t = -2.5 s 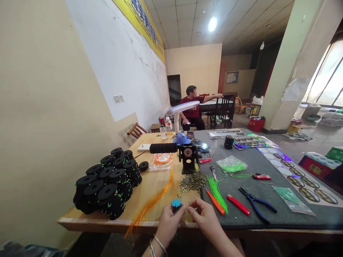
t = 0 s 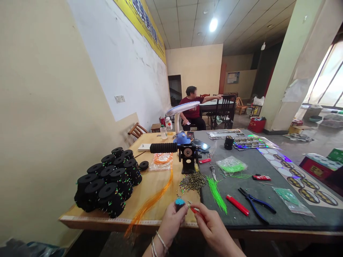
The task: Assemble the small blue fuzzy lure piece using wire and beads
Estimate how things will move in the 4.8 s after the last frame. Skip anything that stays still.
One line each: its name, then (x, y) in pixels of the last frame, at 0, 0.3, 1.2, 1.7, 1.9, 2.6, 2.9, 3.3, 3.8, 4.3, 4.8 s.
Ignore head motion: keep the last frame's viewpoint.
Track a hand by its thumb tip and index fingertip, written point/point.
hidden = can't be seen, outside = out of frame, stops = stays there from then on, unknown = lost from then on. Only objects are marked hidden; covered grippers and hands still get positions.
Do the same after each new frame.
small blue fuzzy lure piece: (180, 203) (184, 208) (186, 209) (181, 208) (181, 207) (180, 211) (180, 212) (187, 221) (183, 212) (181, 208) (181, 208)
orange-handled needle tool: (195, 211) (195, 212) (194, 211) (194, 211) (194, 212) (196, 214) (199, 219) (201, 225) (200, 221) (197, 220) (199, 210)
left hand: (189, 203)/(185, 210) (191, 206)/(188, 213) (186, 211)/(189, 209) (189, 206)/(188, 212) (190, 206)/(187, 214) (191, 210)/(189, 213) (193, 216)/(191, 208) (197, 225)/(197, 226) (194, 217)/(192, 220) (193, 212)/(190, 216) (193, 210)/(190, 215)
right hand: (196, 213)/(189, 208) (198, 216)/(189, 212) (197, 215)/(190, 212) (195, 213)/(191, 216) (195, 213)/(192, 218) (196, 215)/(194, 217) (200, 221)/(198, 225) (206, 232)/(200, 233) (201, 223)/(200, 228) (198, 219)/(196, 225) (200, 210)/(197, 214)

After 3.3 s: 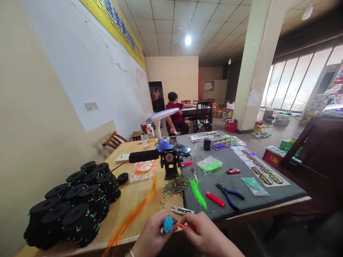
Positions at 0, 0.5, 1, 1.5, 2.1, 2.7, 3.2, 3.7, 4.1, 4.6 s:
small blue fuzzy lure piece: (168, 224) (165, 216) (162, 213) (162, 214) (159, 214) (160, 213) (158, 210) stops
orange-handled needle tool: (182, 226) (182, 223) (179, 221) (181, 211) (193, 198) (195, 201) stops
blue-handled pliers: (228, 194) (228, 194) (228, 194) (228, 194) (228, 194) (228, 194) (229, 193) (184, 223) (185, 223) (183, 225)
left hand: (178, 225)/(178, 227) (175, 218)/(173, 223) (173, 215)/(172, 219) (174, 213)/(172, 218) (171, 215)/(170, 217) (170, 213)/(170, 216) stops
right hand: (186, 230)/(181, 233) (182, 223)/(181, 229) (178, 219)/(177, 226) (181, 211)/(179, 216) (198, 195)/(195, 195) (229, 198)/(230, 190) (223, 197)/(225, 190) (186, 235)/(180, 223) (185, 235)/(180, 226) (183, 236)/(180, 233)

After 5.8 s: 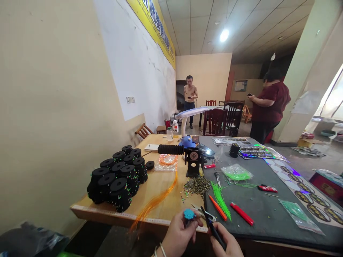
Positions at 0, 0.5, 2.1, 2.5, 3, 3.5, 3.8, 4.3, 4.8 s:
small blue fuzzy lure piece: (189, 215) (172, 206) (152, 192) (154, 196) (156, 200) (158, 203) (167, 209) (173, 212) (178, 213)
blue-handled pliers: (212, 227) (238, 216) (254, 209) stops
silver thread snips: (208, 216) (208, 216) (208, 216) (208, 216) (208, 216) (208, 216) (200, 212) (201, 205) (193, 219)
left hand: (201, 219)/(199, 217) (184, 207)/(183, 207) (164, 189)/(162, 189) (167, 196)/(165, 195) unknown
right hand: (209, 237)/(208, 236) (237, 224)/(235, 217) (243, 208)/(241, 202) (238, 209)/(234, 207) (219, 216)/(216, 213) (215, 222)/(211, 221) (206, 217)/(202, 215) (204, 209)/(202, 211) (193, 222)/(193, 233)

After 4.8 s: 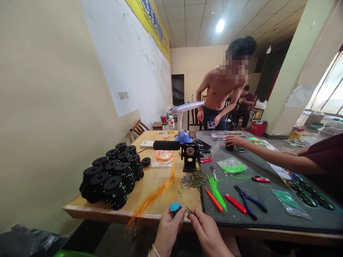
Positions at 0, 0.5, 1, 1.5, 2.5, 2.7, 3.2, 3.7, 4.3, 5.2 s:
small blue fuzzy lure piece: (175, 208) (177, 209) (176, 210) (176, 210) (185, 210) (186, 210) (187, 211) (186, 211) (181, 210) (177, 211)
silver thread snips: (190, 212) (189, 214) (193, 210) (194, 205) stops
long red lighter: (236, 203) (236, 203) (236, 203) (236, 203) (211, 215) (205, 217) (204, 219) (203, 219) (231, 197) (232, 199)
left hand: (185, 207)/(183, 213) (188, 208)/(184, 216) (188, 210)/(186, 213) (189, 209)/(186, 214) (195, 209)/(193, 217) (195, 210)/(193, 219) (196, 210)/(193, 220) (196, 211)/(193, 220) (192, 208)/(191, 216) (190, 220)/(187, 213)
right hand: (190, 215)/(191, 225) (188, 215)/(189, 225) (194, 210)/(194, 223) (196, 207)/(196, 206) unknown

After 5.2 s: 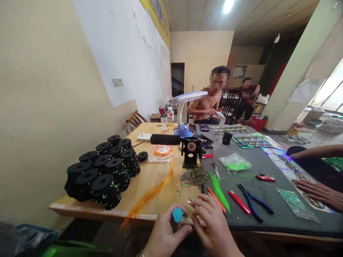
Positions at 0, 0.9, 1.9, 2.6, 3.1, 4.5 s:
small blue fuzzy lure piece: (177, 215) (174, 215) (174, 215) (177, 216) (175, 220) (135, 254)
left hand: (192, 226)/(188, 217) (189, 219)/(187, 217) (188, 218)/(184, 220) (188, 220)/(186, 223) (185, 222)/(182, 227) (149, 249)/outside
right hand: (197, 216)/(191, 217) (190, 219)/(188, 222) (190, 218)/(187, 220) (194, 223)/(188, 222) (193, 224)/(189, 221) (159, 215)/(157, 213)

